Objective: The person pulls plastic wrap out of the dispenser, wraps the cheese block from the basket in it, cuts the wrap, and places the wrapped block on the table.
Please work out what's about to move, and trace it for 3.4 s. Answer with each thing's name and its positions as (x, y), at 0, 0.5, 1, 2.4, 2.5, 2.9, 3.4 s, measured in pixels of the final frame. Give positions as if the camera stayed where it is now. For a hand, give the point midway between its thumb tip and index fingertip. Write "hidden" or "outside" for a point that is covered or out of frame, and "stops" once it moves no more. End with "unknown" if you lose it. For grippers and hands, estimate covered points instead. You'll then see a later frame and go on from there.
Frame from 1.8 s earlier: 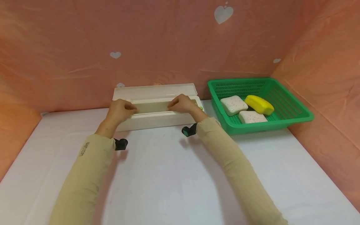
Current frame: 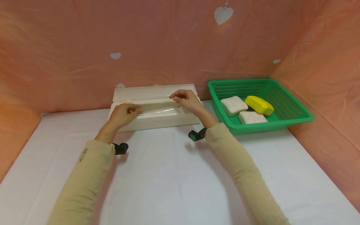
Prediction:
left hand: (138, 109) (142, 109) (141, 104) (125, 108) (124, 106) (123, 103) (120, 101)
right hand: (169, 98) (171, 99) (174, 98) (178, 97) (178, 96) (181, 93) (182, 90)

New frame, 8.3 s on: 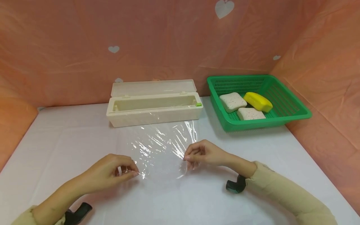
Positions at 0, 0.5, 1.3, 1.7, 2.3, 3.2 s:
left hand: (135, 176) (133, 188) (129, 178) (116, 150) (116, 142) (120, 151)
right hand: (184, 161) (191, 175) (193, 168) (194, 152) (216, 118) (243, 84)

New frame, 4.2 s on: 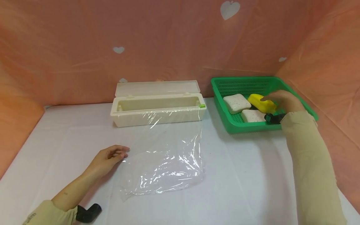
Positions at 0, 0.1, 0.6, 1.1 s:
yellow cheese block: (262, 103) (262, 103) (262, 104) (259, 88)

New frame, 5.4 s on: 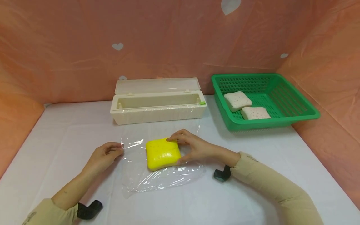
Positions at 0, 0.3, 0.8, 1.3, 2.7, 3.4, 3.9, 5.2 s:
clear plastic wrap sheet: (162, 152) (162, 152) (162, 152) (162, 150) (163, 146) stops
left hand: (121, 149) (126, 157) (135, 191) (130, 190) (125, 160) (125, 157) (129, 158) (153, 163)
right hand: (170, 152) (179, 153) (194, 175) (198, 171) (197, 153) (195, 150) (195, 151) (171, 164)

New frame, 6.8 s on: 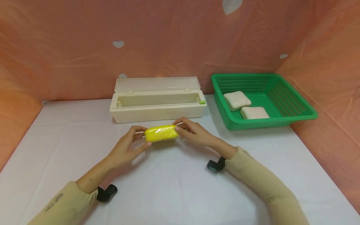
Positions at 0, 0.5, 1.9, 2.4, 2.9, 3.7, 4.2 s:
clear plastic wrap sheet: (161, 130) (160, 126) (159, 122) stops
yellow cheese block: (161, 134) (160, 128) (159, 123) stops
left hand: (146, 138) (143, 127) (135, 129) (128, 131) (122, 127) (133, 104) (156, 99)
right hand: (172, 128) (171, 119) (176, 127) (189, 117) (195, 113) (198, 97) (197, 100)

